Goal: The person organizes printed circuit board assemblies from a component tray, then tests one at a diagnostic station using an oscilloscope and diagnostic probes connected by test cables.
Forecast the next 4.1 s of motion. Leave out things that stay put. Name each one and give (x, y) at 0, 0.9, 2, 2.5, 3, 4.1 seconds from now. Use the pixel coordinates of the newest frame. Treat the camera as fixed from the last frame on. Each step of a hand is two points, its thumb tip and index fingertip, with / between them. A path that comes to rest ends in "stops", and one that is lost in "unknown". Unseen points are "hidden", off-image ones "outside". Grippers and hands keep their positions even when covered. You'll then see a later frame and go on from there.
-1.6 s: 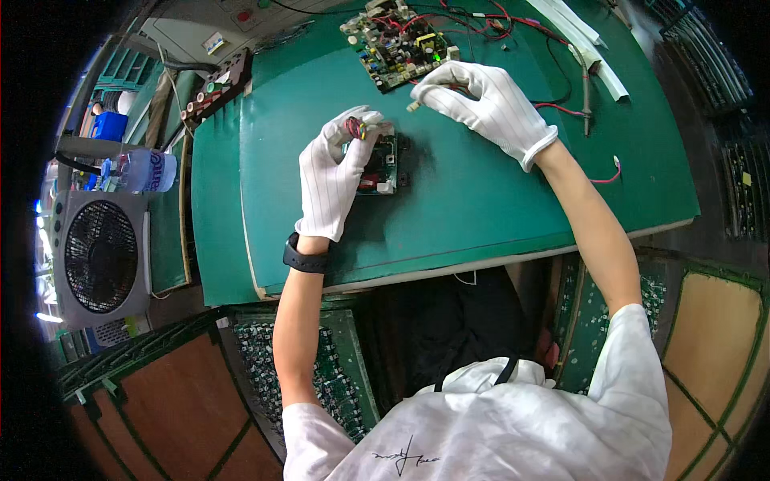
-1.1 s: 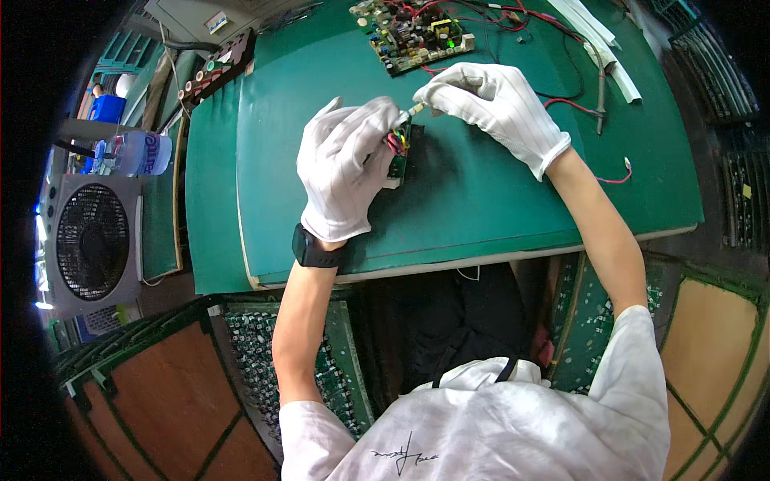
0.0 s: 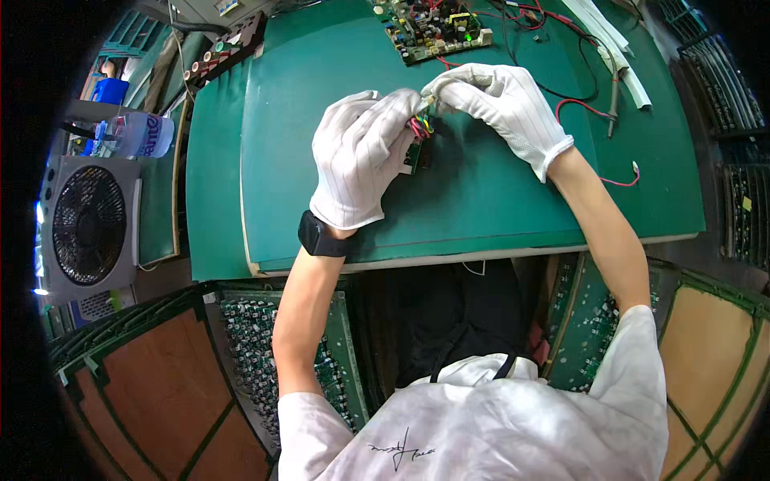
red test cable with white connector: (430, 99) (470, 74) stops
gray oscilloscope probe: (614, 99) (614, 99) (628, 109) (618, 116) (624, 133) (484, 116)
red probe lead with white plug: (623, 183) (623, 183) (496, 129) (502, 147) (398, 138) (384, 71)
left hand: (407, 124)/(417, 98) (490, 235)/(490, 194) (446, 307)/(429, 214) (498, 183)/(477, 185) (357, 253)/(359, 226) (375, 125)/(377, 115)
right hand: (441, 92)/(432, 93) (622, 66)/(622, 77) (634, 83)/(618, 72) (632, 95)/(610, 84) (645, 111)/(617, 101) (486, 122)/(475, 109)

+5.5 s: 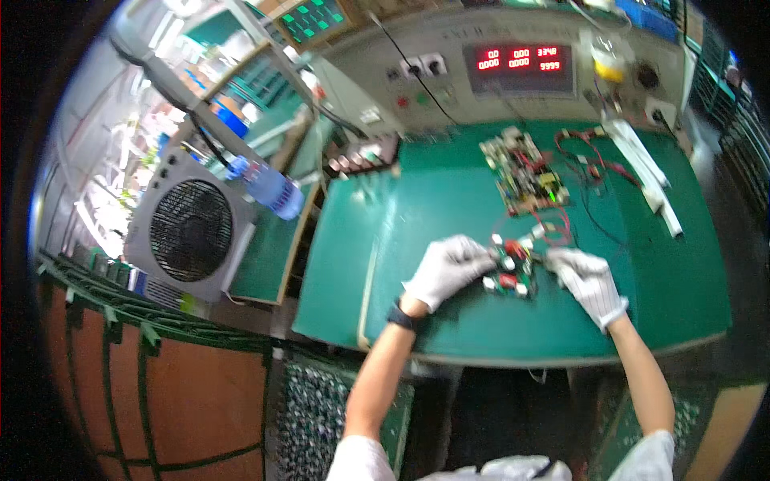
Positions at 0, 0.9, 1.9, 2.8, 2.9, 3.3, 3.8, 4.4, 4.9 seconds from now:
gray oscilloscope probe: (553, 261) (555, 282) (520, 214) (515, 204) (516, 220) (510, 238) (512, 239) (568, 184) (637, 251)
red probe lead with white plug: (503, 222) (505, 225) (479, 229) (473, 219) (470, 222) (469, 225) (483, 230) (465, 200) (581, 299)
left hand: (491, 262)/(487, 258) (488, 264)/(485, 261) (480, 257)/(476, 252) (480, 253)/(477, 250) (474, 254)/(472, 250) (479, 258)/(469, 253) (482, 263)/(478, 257) (478, 231)/(477, 227) (577, 330)/(582, 312)
right hand: (560, 268)/(553, 256) (555, 283)/(547, 276) (498, 224)/(507, 224) (510, 206)/(510, 210) (500, 225)/(496, 220) (487, 263)/(503, 251) (488, 268)/(506, 261) (585, 168)/(562, 172) (641, 218)/(655, 220)

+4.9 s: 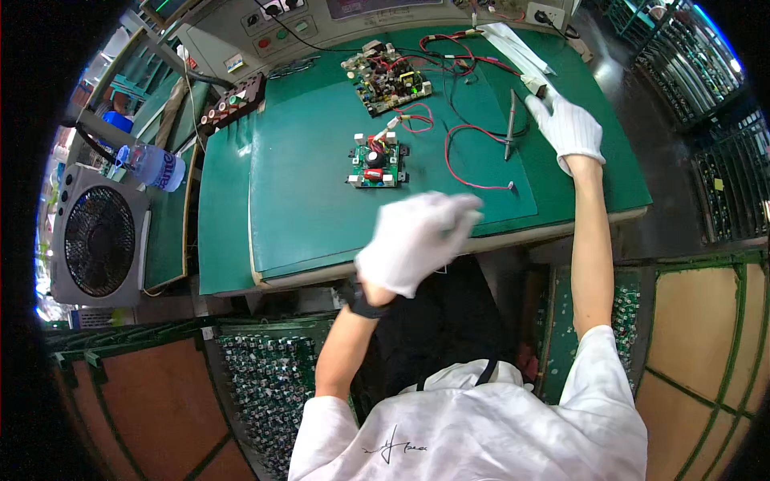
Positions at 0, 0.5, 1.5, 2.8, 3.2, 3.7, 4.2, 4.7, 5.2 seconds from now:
small green circuit board with red capacitors: (378, 161) (393, 158) (389, 159) (325, 405) (315, 429) (328, 424) outside outside outside
red test cable with white connector: (409, 118) (387, 123) (433, 116) hidden hidden hidden hidden hidden hidden
left hand: (465, 211)/(464, 191) (388, 143)/(386, 128) (373, 159)/(350, 121) (323, 424)/(308, 359) (321, 442)/(313, 417) (371, 459)/(368, 451) outside stops
right hand: (526, 102)/(545, 106) (402, 130)/(395, 120) (453, 141)/(450, 123) (322, 394)/(304, 387) (338, 435)/(305, 426) (322, 426)/(314, 416) outside outside outside

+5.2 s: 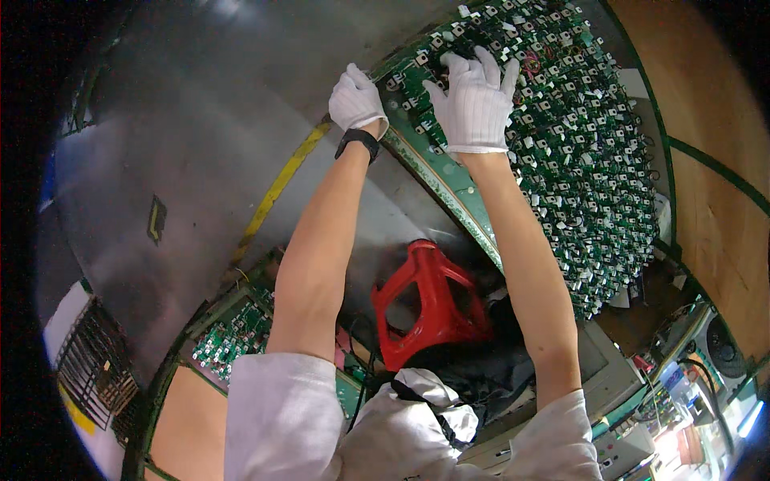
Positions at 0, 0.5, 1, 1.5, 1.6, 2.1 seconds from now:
left hand: (353, 65)/(356, 82) (350, 66)/(351, 81) (391, 74)/(365, 51) (397, 99)/(376, 46) (394, 97)/(373, 48) (442, 154)/(419, 132)
right hand: (430, 81)/(448, 66) (493, 263)/(495, 255) (489, 338)/(495, 334) (489, 343)/(490, 338) (494, 347)/(496, 341) (570, 315)/(587, 314)

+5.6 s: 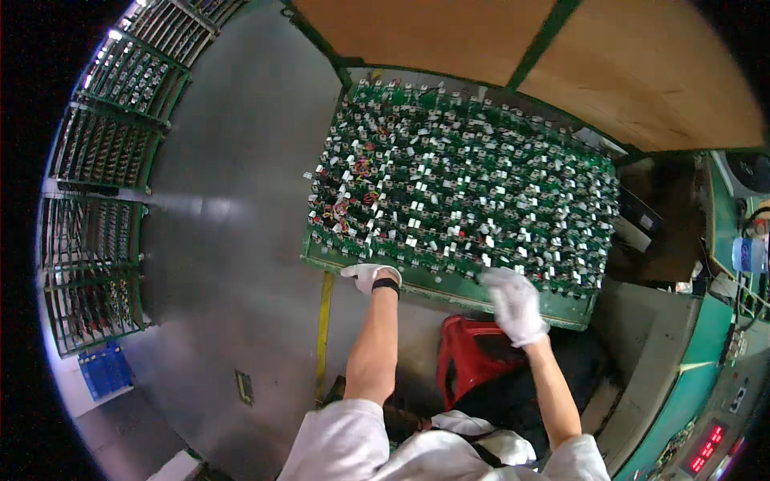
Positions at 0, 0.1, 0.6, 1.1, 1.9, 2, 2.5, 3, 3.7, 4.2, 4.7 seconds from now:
empty green hinged tray with brown underside: (541, 48) (541, 48) (541, 48) outside (504, 44) (507, 95) (495, 205) (504, 202) (514, 208) (535, 211) (511, 197)
left hand: (340, 271)/(368, 275) (339, 269)/(360, 277) (506, 235)/(474, 205) unknown
right hand: (493, 290)/(487, 280) (561, 312)/(556, 303) (584, 395)/(579, 388) (568, 405)/(565, 397) (654, 478)/(657, 463) outside/(664, 472) (607, 470)/(603, 456) (598, 466)/(596, 459) (591, 456)/(594, 452) (581, 445)/(584, 440) (589, 442)/(595, 437)

